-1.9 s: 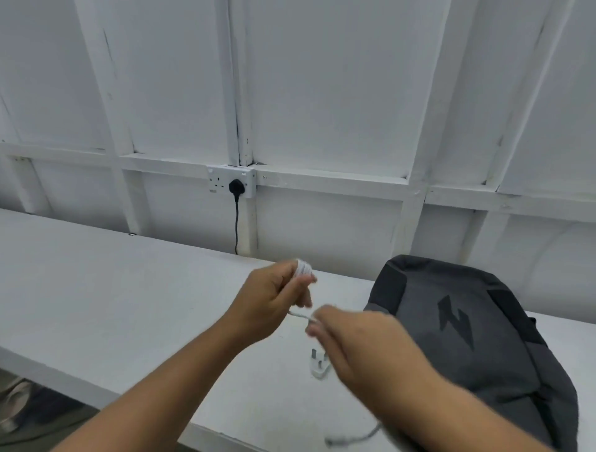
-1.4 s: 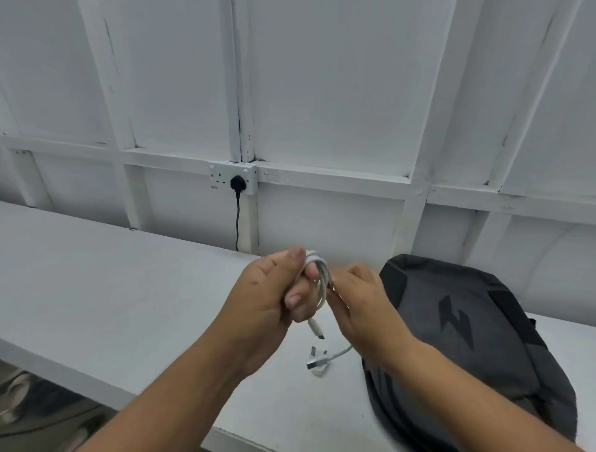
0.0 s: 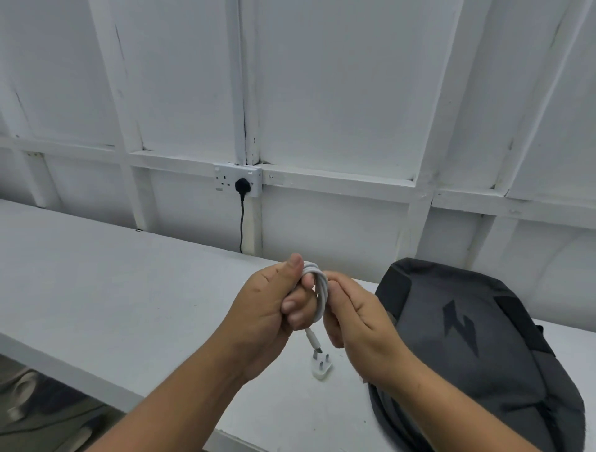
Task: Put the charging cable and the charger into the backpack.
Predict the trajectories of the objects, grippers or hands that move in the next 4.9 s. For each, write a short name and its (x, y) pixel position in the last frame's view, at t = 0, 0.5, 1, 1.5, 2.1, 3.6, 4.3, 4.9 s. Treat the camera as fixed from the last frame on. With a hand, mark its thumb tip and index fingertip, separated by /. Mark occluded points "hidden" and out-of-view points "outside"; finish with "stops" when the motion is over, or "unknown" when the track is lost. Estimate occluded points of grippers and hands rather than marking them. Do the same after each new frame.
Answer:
white charging cable: (318, 291) (319, 291) (328, 306) (328, 270) (333, 278) (325, 277) (332, 304) (347, 298)
left hand: (303, 252)/(314, 290) (311, 257)/(324, 293) (326, 257)/(318, 283) (302, 236)/(316, 264) (310, 247)/(319, 276) (300, 241)/(315, 269) (312, 290)/(328, 275) (331, 298)/(337, 299)
right hand: (330, 280)/(302, 286) (330, 281)/(323, 304) (335, 270)/(319, 285) (329, 287)/(318, 291) (353, 268)/(347, 261) (342, 294)/(333, 265) (355, 311)/(355, 298) (370, 305)/(362, 299)

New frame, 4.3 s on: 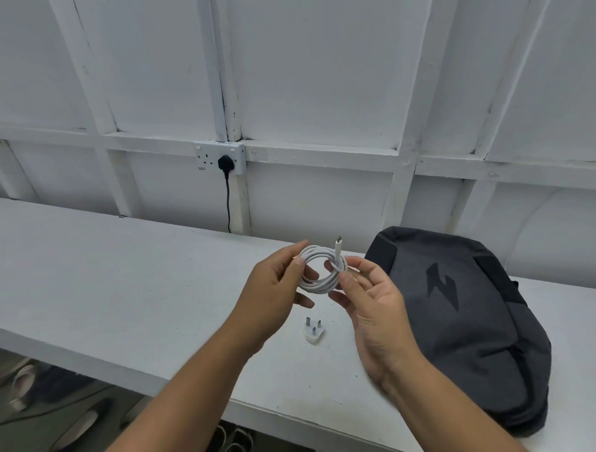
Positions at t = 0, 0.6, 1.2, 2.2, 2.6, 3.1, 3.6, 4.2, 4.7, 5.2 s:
white charging cable: (319, 268) (334, 262) (343, 282) (343, 290) (345, 281) (330, 293) (319, 283) (452, 344) (483, 362) (450, 335)
white charger plug: (314, 332) (314, 332) (314, 332) (322, 294) (341, 299) (330, 293) (320, 282) (451, 343) (479, 358) (452, 328)
dark grey backpack: (458, 324) (458, 324) (458, 324) (458, 324) (458, 324) (458, 324) (458, 324) (458, 324) (481, 324) (473, 308)
left hand: (300, 256)/(315, 241) (319, 263)/(325, 265) (317, 288)/(318, 284) (312, 278)/(326, 283) (344, 295)/(340, 286) (337, 287)/(323, 266) (320, 276)/(327, 269) (459, 340)/(463, 331) (486, 353)/(487, 344) (466, 325)/(454, 326)
right hand: (341, 273)/(341, 262) (356, 267)/(348, 262) (357, 283)/(353, 270) (356, 293)/(354, 282) (353, 291)/(353, 280) (348, 297)/(345, 284) (348, 294)/(348, 283) (498, 370)/(491, 358) (500, 399)/(492, 388) (535, 218)/(527, 217)

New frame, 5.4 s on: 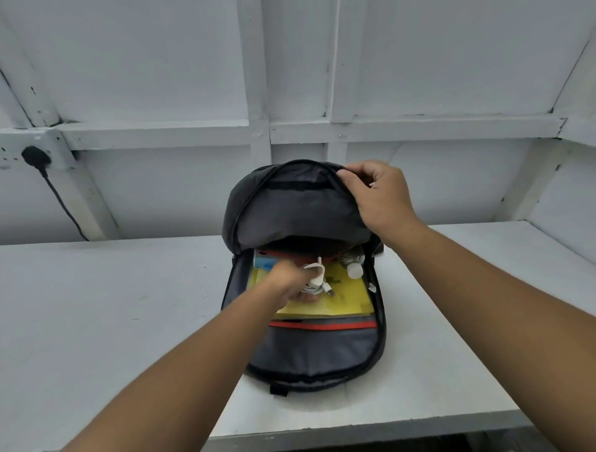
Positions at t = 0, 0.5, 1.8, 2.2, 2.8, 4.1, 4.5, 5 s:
dark grey backpack: (304, 270) (302, 276) (307, 293) (309, 296) (305, 298) (287, 287) stops
left hand: (324, 269)/(315, 272) (326, 260)/(312, 259) (212, 326)/(219, 331) (231, 274)/(237, 261) (224, 270)/(227, 270) (172, 296)/(178, 299) (161, 305)/(170, 307) (162, 315)/(166, 324)
right hand: (341, 169)/(338, 170) (341, 177)/(339, 178) (339, 365)/(337, 354) (379, 246)/(343, 224) (356, 248)/(327, 240) (344, 300)/(345, 272) (339, 312)/(335, 280) (356, 302)/(342, 268)

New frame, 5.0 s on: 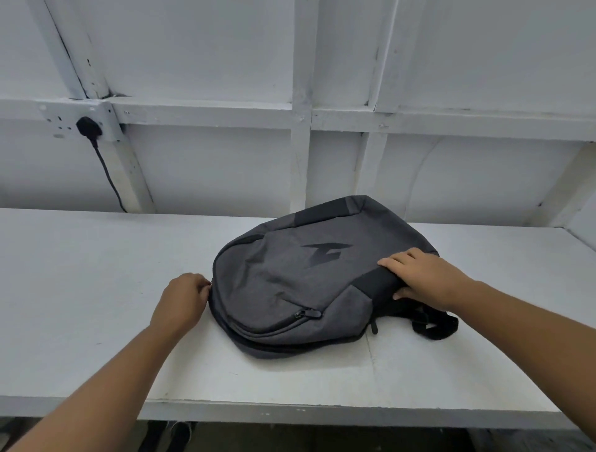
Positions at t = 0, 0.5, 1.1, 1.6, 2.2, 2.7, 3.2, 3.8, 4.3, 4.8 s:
dark grey backpack: (319, 274) (323, 268) (321, 268) (319, 266) (319, 267) (345, 304) (334, 315) (337, 290) (352, 211) (336, 160)
left hand: (202, 288)/(205, 296) (217, 303)/(221, 310) (259, 327)/(261, 339) (329, 332)/(332, 343) (339, 332)/(330, 319) (300, 310)/(295, 314) (271, 286)/(268, 307) (276, 279)/(270, 273) (298, 221)/(276, 203) (289, 183)/(269, 169)
right hand: (390, 292)/(377, 258) (378, 295)/(383, 269) (368, 299)/(376, 275) (363, 301)/(369, 274) (355, 304)/(369, 279) (319, 318)/(323, 324) (395, 288)/(400, 299) (405, 282)/(407, 269) (411, 223)/(418, 200) (378, 192)/(394, 175)

